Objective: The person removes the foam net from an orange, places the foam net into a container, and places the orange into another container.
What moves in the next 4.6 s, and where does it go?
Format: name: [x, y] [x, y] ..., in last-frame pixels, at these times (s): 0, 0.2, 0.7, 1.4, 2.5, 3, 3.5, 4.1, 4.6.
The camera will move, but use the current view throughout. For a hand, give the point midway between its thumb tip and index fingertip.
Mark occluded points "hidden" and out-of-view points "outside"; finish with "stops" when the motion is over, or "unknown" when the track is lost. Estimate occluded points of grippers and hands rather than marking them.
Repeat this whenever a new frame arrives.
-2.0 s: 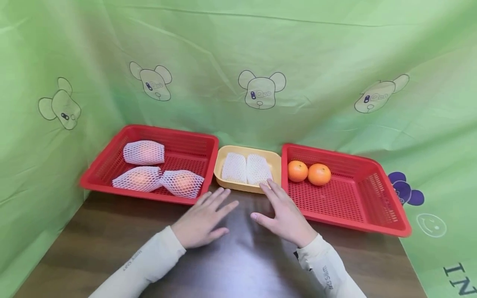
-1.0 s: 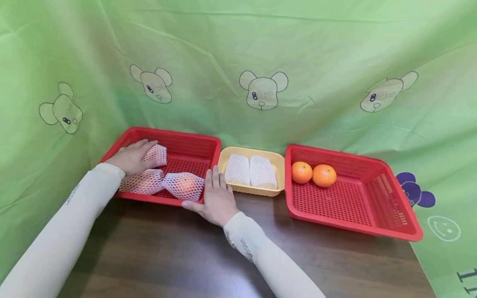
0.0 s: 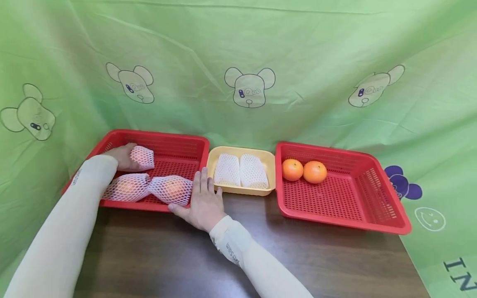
orange: [138, 157] [138, 157] [139, 157] [135, 146] [145, 173] [165, 192] [199, 221] [235, 245] [233, 247]
white foam net: [142, 157] [142, 157] [143, 157] [141, 148] [150, 175] [169, 195] [204, 224] [239, 247] [236, 247]
left hand: [139, 155] [141, 157] [139, 156] [141, 146] [155, 174] [175, 194] [210, 222] [243, 248] [240, 246]
right hand: [187, 189] [187, 189] [187, 189] [187, 189] [189, 191] [217, 207] [253, 234] [259, 244] [234, 258]

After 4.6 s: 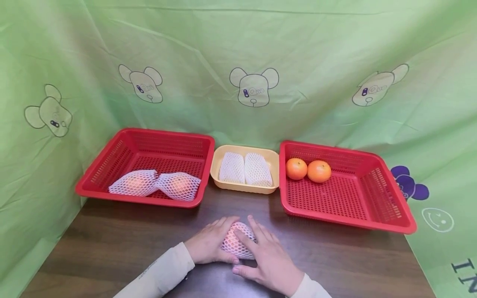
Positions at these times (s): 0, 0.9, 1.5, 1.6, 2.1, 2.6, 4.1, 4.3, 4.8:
orange: [236, 240] [234, 238] [237, 238] [241, 238] [259, 237] [260, 241] [265, 242] [273, 244] [299, 252]
white foam net: [238, 240] [233, 240] [232, 240] [233, 240] [227, 210] [235, 158] [236, 164] stops
left hand: [243, 241] [227, 245] [223, 246] [221, 245] [218, 210] [233, 141] [250, 164] [271, 166] [303, 193]
right hand: [237, 252] [253, 243] [249, 244] [251, 243] [263, 240] [265, 245] [270, 245] [279, 247] [304, 254]

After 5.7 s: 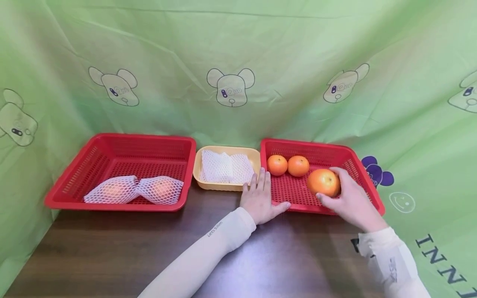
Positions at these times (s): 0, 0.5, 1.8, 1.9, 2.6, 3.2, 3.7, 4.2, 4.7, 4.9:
orange: [323, 184] [325, 156] [317, 168] stops
right hand: [329, 183] [332, 154] [324, 163] [325, 161] [332, 156] [330, 177] [326, 193] [312, 207] [300, 211] [292, 210]

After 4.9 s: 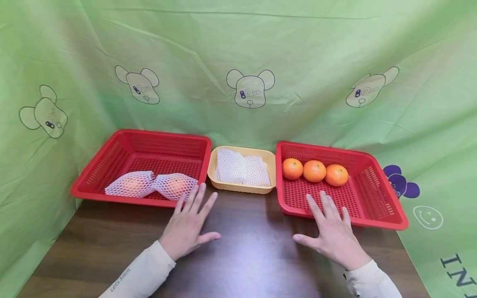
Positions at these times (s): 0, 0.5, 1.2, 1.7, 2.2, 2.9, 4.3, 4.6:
orange: [132, 185] [132, 185] [135, 184] [140, 182] [140, 180] [137, 175] [133, 175] [148, 184]
white foam net: [130, 185] [130, 185] [141, 184] [144, 183] [144, 181] [142, 176] [141, 174] [155, 184]
left hand: [222, 216] [177, 194] [140, 177] [145, 180] [147, 181] [144, 174] [144, 173] [160, 183]
right hand: [306, 217] [267, 207] [195, 197] [189, 192] [190, 188] [190, 188] [194, 191] [212, 204]

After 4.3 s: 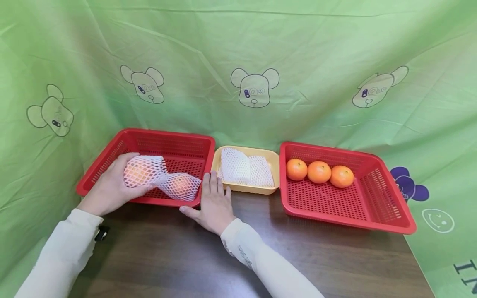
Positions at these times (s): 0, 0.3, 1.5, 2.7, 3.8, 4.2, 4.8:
orange: [137, 174] [152, 183] [238, 255] [233, 252] [256, 249] stops
white foam net: [145, 172] [159, 183] [242, 256] [232, 255] [237, 186] [259, 162] [263, 167]
left hand: [148, 172] [163, 182] [247, 258] [232, 253] [238, 167] [263, 140] [271, 148]
right hand: [197, 191] [215, 204] [253, 258] [248, 262] [259, 252] stops

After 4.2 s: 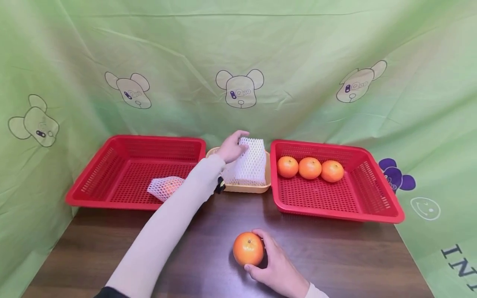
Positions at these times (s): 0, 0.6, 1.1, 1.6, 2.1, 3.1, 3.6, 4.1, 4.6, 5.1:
orange: [248, 249] [251, 251] [252, 252] [272, 246] [288, 266] [319, 183] [292, 180] [289, 184] stops
left hand: [253, 140] [262, 147] [267, 168] [288, 179] [294, 187] stops
right hand: [253, 253] [255, 253] [257, 254] [277, 247] [293, 269] [325, 183] [298, 179] [294, 184] stops

